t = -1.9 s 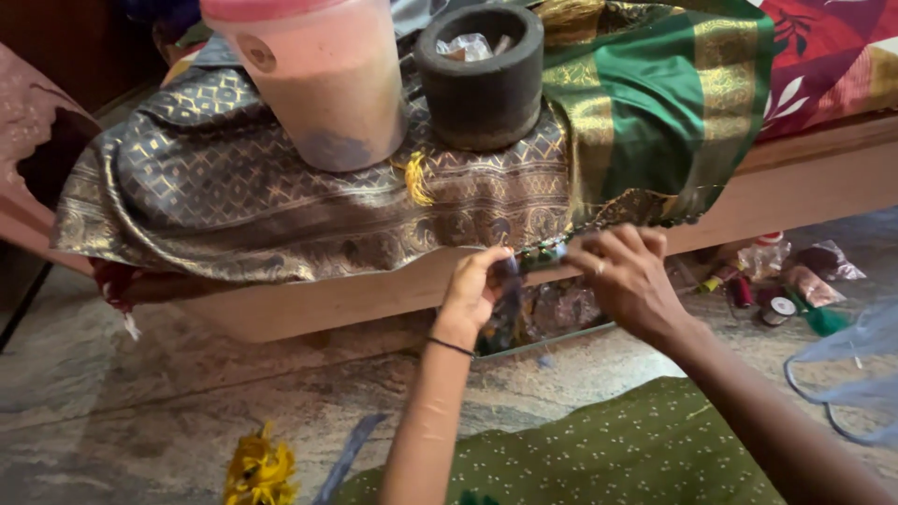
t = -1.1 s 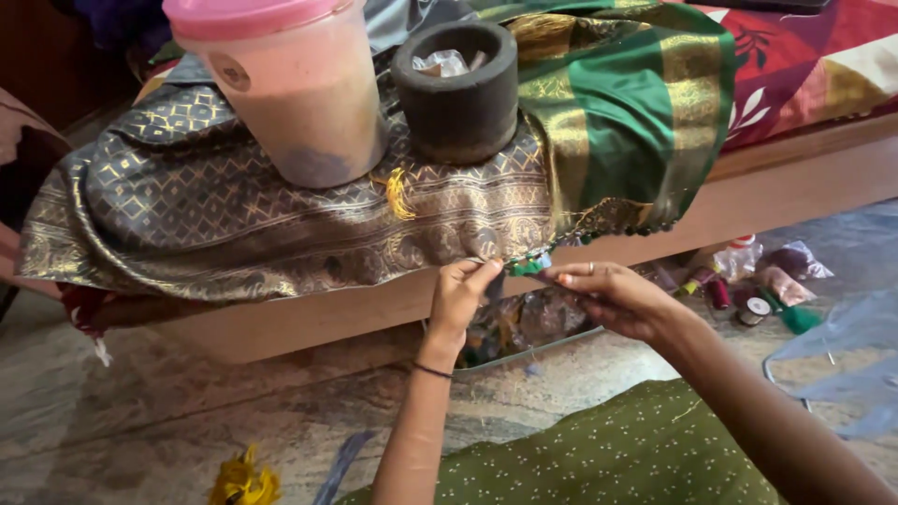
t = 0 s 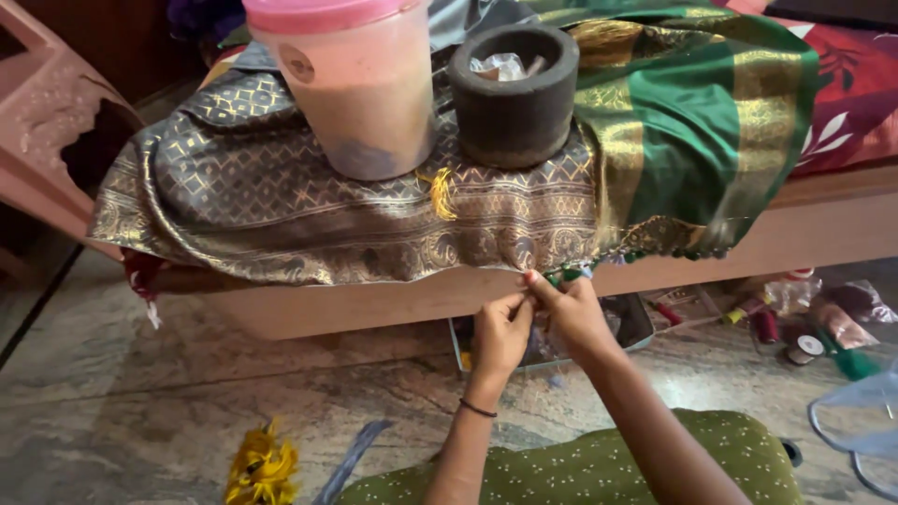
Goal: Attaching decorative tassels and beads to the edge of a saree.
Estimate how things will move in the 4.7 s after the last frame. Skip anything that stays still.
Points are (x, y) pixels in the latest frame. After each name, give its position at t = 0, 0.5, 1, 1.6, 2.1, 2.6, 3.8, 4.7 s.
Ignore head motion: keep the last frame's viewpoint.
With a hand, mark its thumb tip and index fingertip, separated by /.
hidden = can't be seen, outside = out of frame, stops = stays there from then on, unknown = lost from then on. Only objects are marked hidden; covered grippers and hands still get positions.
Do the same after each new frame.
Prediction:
blue-grey tassel thread bundle: (535, 306) (529, 318) (514, 283) (518, 289) (534, 305) (543, 307) (537, 307) (524, 288)
left hand: (532, 300)/(534, 302) (530, 283)/(540, 288) (518, 278)/(519, 272) (521, 282)/(521, 280) (534, 279)/(534, 276) (541, 275)/(541, 272) (538, 280)/(547, 284) (536, 281)/(530, 278)
right hand: (532, 277)/(523, 291) (534, 299)/(523, 306) (511, 214)/(509, 196) (502, 226)/(500, 230) outside unknown

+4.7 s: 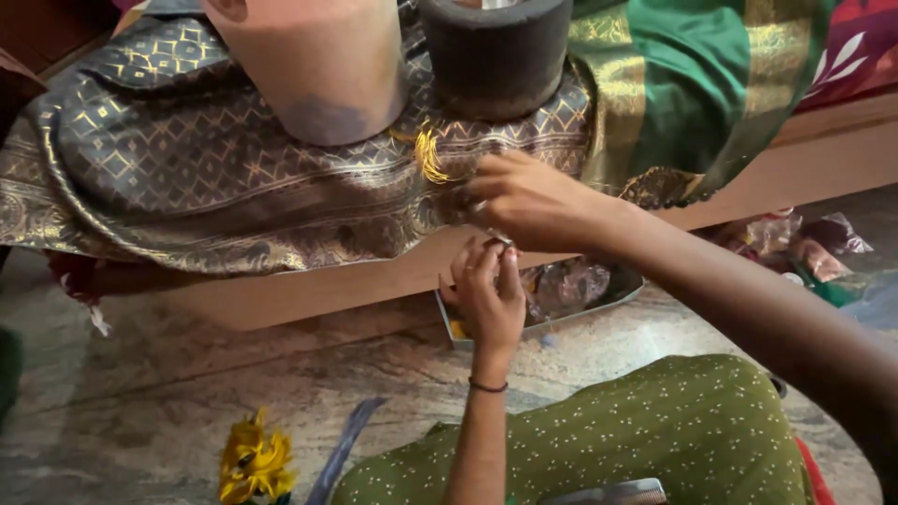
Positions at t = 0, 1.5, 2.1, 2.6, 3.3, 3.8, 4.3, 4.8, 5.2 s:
blue-grey tassel thread bundle: (502, 261) (504, 265) (521, 275) (505, 262) (515, 275) (522, 274) (533, 268) (543, 268) (541, 274)
left hand: (515, 252)/(508, 250) (510, 250)/(504, 246) (511, 259)/(516, 257) (508, 258)/(501, 253) (509, 257)/(509, 256) (516, 250)/(513, 256) (529, 252)/(525, 257) (542, 263)/(541, 239) (527, 237)/(525, 236)
right hand: (498, 220)/(495, 220) (488, 232)/(485, 225) (528, 258)/(522, 251) (493, 242)/(486, 234) (525, 262)/(520, 256) (544, 254)/(531, 243) (542, 242)/(535, 244) (540, 240)/(533, 241) (544, 250)/(546, 247)

